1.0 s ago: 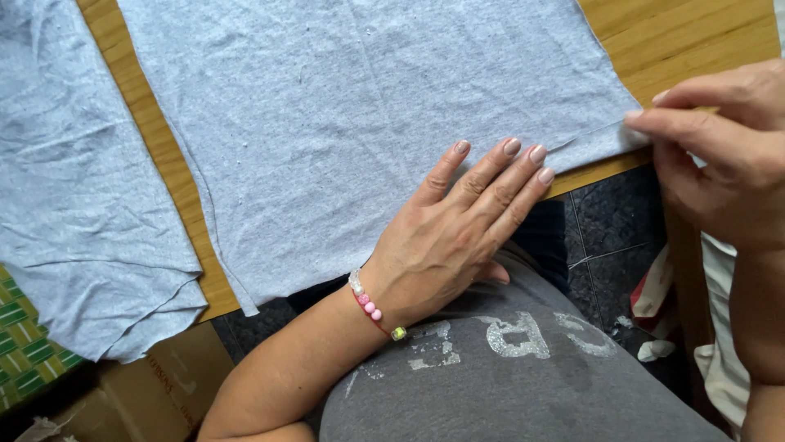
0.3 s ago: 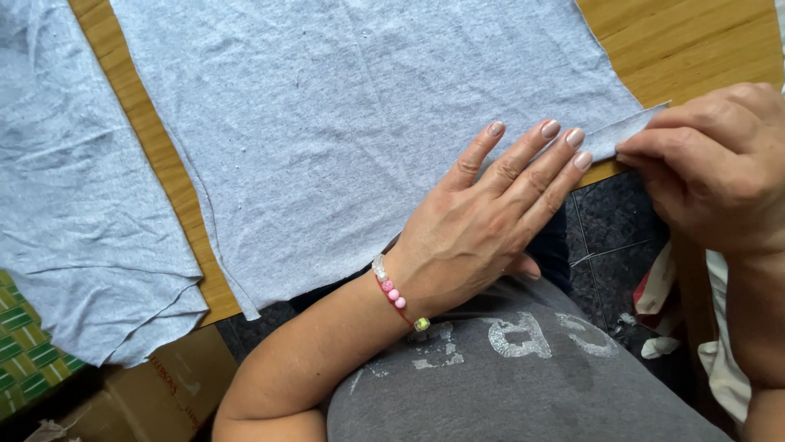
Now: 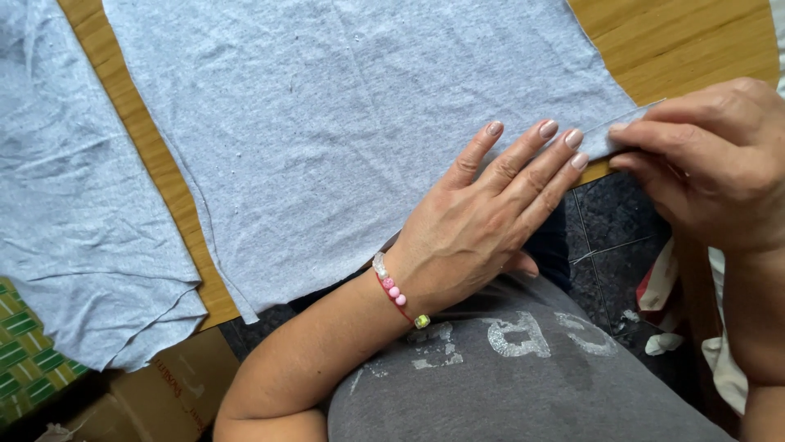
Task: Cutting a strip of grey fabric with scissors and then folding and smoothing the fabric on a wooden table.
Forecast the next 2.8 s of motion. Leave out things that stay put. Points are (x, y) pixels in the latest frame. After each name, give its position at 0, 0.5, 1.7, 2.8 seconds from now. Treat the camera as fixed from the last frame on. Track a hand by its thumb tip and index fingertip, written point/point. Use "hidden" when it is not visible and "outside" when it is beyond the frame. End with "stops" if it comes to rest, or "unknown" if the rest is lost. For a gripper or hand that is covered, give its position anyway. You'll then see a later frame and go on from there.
right hand: (608, 152)/(614, 131) (626, 146)/(623, 148) (576, 229)/(603, 144) (569, 232)/(607, 130)

